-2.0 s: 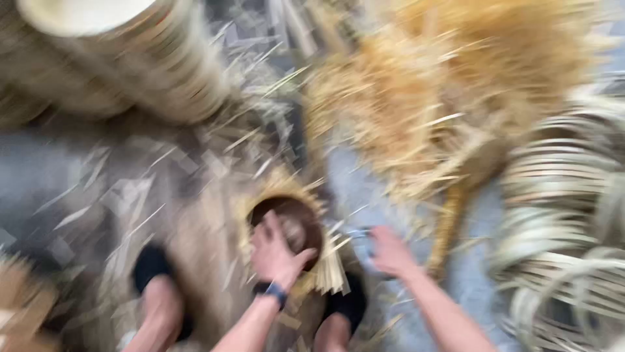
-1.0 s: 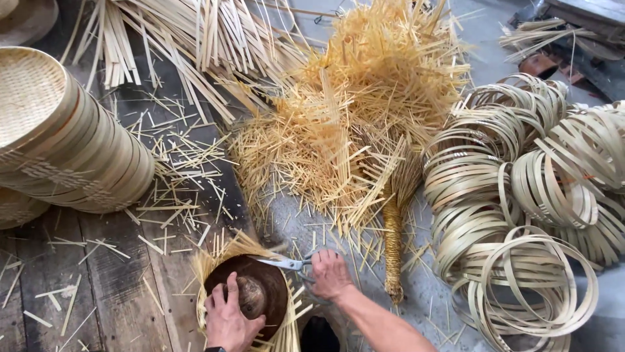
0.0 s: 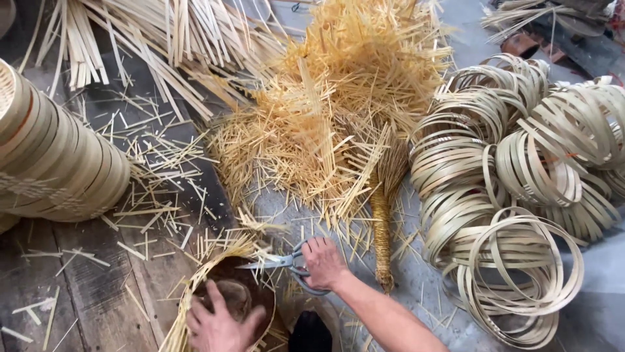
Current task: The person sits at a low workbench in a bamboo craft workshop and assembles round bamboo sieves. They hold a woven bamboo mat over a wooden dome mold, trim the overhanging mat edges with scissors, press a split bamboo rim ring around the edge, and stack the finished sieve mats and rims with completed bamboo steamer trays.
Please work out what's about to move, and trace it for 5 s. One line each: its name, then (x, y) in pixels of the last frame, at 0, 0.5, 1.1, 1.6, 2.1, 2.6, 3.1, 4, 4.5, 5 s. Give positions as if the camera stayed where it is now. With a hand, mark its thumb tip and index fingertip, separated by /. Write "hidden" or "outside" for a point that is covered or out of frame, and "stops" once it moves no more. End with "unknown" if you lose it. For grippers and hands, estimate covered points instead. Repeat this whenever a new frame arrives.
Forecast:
grey metal scissors: (286, 261) (282, 262) (280, 264) (292, 270) (289, 270) (261, 272) (262, 275) (294, 226) (313, 231) (313, 231)
dark wooden dome mold: (232, 298) (231, 300) (234, 304) (229, 310) (224, 309) (228, 315) (225, 324) (224, 322) (237, 328) (236, 328)
round woven bamboo sieve: (229, 299) (228, 300) (231, 304) (227, 310) (224, 311) (228, 317) (225, 326) (224, 323) (237, 329) (236, 328)
trimmed bamboo fringe: hidden hidden (252, 260) (269, 261) (283, 248) (281, 245) (274, 267) (247, 212) hidden hidden
left hand: (258, 314)/(215, 276) (249, 318)/(221, 274) (248, 335)/(247, 276) (254, 324)/(222, 280) (250, 317)/(195, 292) (246, 333)/(221, 284) (248, 342)/(235, 293) outside/(245, 302) (232, 271)/(227, 275) (190, 317)/(184, 317)
right hand: (301, 270)/(307, 254) (302, 271)/(302, 257) (303, 269)/(298, 254) (300, 262)/(297, 261) (302, 274)/(300, 263) (295, 279)/(283, 245) (297, 274)/(290, 261) (311, 245)/(311, 240) (268, 289)/(270, 292) (276, 312)/(276, 312)

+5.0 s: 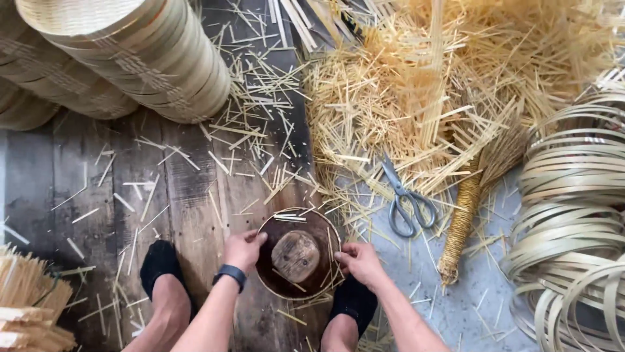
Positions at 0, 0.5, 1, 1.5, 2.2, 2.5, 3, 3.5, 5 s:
dark wooden dome mold: (298, 254) (295, 247) (296, 243) (315, 242) (403, 238) (396, 239) (399, 240) (398, 242) (278, 231)
round woven bamboo sieve: (298, 254) (296, 249) (298, 244) (308, 218) (262, 240) (259, 236) outside outside outside
left hand: (262, 230)/(257, 228) (254, 254)/(262, 254) (273, 269)/(276, 265) (286, 240)/(287, 225) (298, 242)/(274, 219) (292, 269)/(293, 249) (125, 45)/(147, 45) (72, 25)/(97, 20) outside
right hand: (336, 254)/(336, 254) (339, 249)/(333, 254) (332, 258)/(332, 268) (309, 258)/(333, 227) (398, 241)/(431, 232) (391, 236)/(421, 224) (394, 238)/(424, 226) (393, 239)/(424, 226) (346, 248)/(342, 249)

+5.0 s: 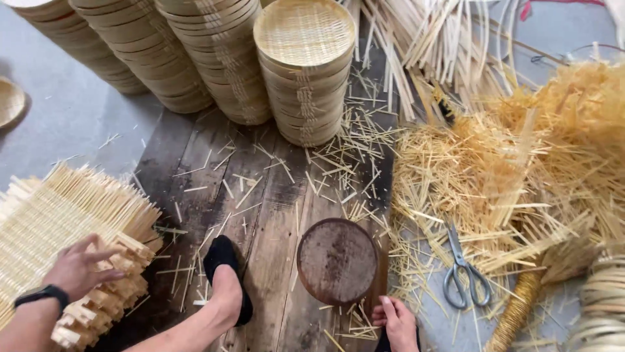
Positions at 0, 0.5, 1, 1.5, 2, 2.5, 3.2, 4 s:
woven bamboo mat: (44, 235) (198, 248) (333, 260) (332, 260) (332, 254) (329, 254) (336, 253) (339, 251)
right hand: (385, 300)/(379, 300) (387, 298)/(381, 297) (398, 285)/(386, 279) (382, 281)/(376, 275) (375, 278)/(375, 272) (380, 280)/(379, 272) outside outside

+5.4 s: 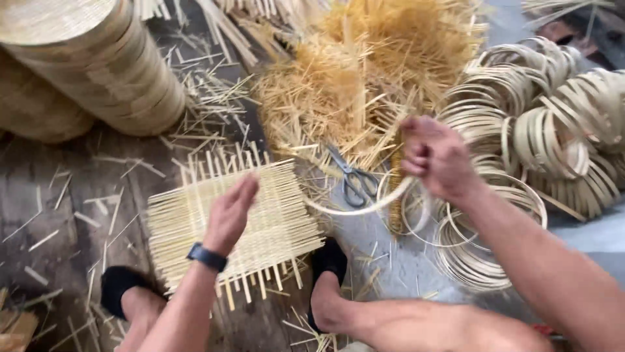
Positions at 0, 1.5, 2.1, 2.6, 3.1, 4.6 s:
split bamboo rim ring: (356, 171) (287, 273) (260, 209) (250, 220) (248, 224) (250, 227)
left hand: (259, 193)/(252, 179) (230, 183)/(247, 227) (184, 190)/(197, 203) (179, 202)/(191, 200) (203, 233)/(198, 231) (207, 238)/(201, 236)
right hand: (420, 129)/(404, 130) (259, 226)/(255, 225) (315, 165)/(302, 181) (290, 188)/(289, 184) (285, 207)/(284, 195) (283, 211)/(286, 203)

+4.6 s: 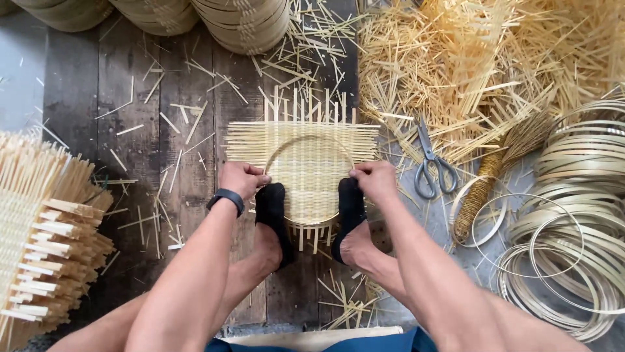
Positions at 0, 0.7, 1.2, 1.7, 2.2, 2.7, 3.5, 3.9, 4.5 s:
grey metal scissors: (430, 156) (430, 156) (430, 156) (430, 156) (430, 156) (429, 167) (405, 221) (382, 188) (368, 176)
dark wooden dome mold: hidden hidden hidden hidden hidden (310, 200) (324, 173) (327, 176) (325, 182)
woven bamboo mat: (305, 174) (310, 170) (315, 178) (313, 183) (347, 158) (329, 194) (336, 170) (338, 172) (337, 178)
split bamboo rim ring: (311, 181) (310, 185) (313, 188) (309, 184) (333, 163) (311, 200) (323, 177) (326, 179) (324, 185)
left hand: (267, 179)/(261, 175) (303, 141)/(307, 143) (301, 137)/(297, 147) (278, 128)/(274, 152) (319, 184)/(311, 166) (317, 224)/(298, 184) (345, 188)/(330, 153) (344, 196)/(334, 160) (333, 212)/(344, 177)
right hand: (349, 177)/(354, 169) (308, 185)/(307, 165) (333, 136)/(330, 142) (598, 254)/(588, 246) (445, 245)/(442, 251) (417, 198)/(436, 185) (391, 236)/(403, 228) (388, 205)/(393, 198) (379, 187)/(392, 179)

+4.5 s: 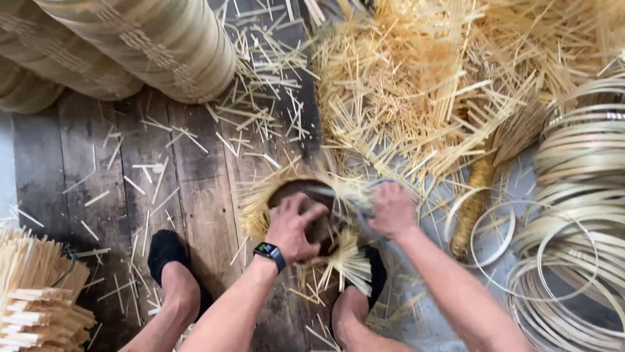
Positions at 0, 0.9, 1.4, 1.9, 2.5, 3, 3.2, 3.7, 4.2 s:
grey metal scissors: (353, 198) (355, 192) (368, 199) (375, 193) (368, 201) (347, 197) (348, 193) (369, 216) hidden
dark wooden dome mold: (303, 215) (307, 220) (305, 225) (303, 224) (297, 224) (300, 227) (301, 228) (297, 226) (294, 228)
woven bamboo mat: (303, 219) (303, 222) (303, 225) (301, 224) (297, 226) (300, 229) (301, 230) (297, 228) (294, 230)
split bamboo rim ring: (303, 219) (305, 222) (305, 227) (303, 225) (297, 226) (300, 230) (301, 231) (297, 229) (294, 230)
trimmed bamboo fringe: hidden (345, 203) (346, 193) (349, 186) (350, 192) (352, 196) (351, 199) (353, 195) (354, 201)
left hand: (316, 246)/(323, 207) (306, 252)/(320, 205) (305, 247)/(317, 202) (326, 243)/(299, 200) (318, 245)/(295, 199) (313, 251)/(311, 205) (311, 254)/(313, 206) (313, 230)/(260, 186) (319, 240)/(277, 202)
right hand: (369, 206)/(383, 195) (373, 203)/(379, 194) (382, 205)/(384, 198) (386, 207)/(391, 199) (375, 210)/(381, 200) (369, 206)/(375, 197) (366, 208)/(372, 198) (369, 213)/(365, 199) (370, 202)/(374, 203)

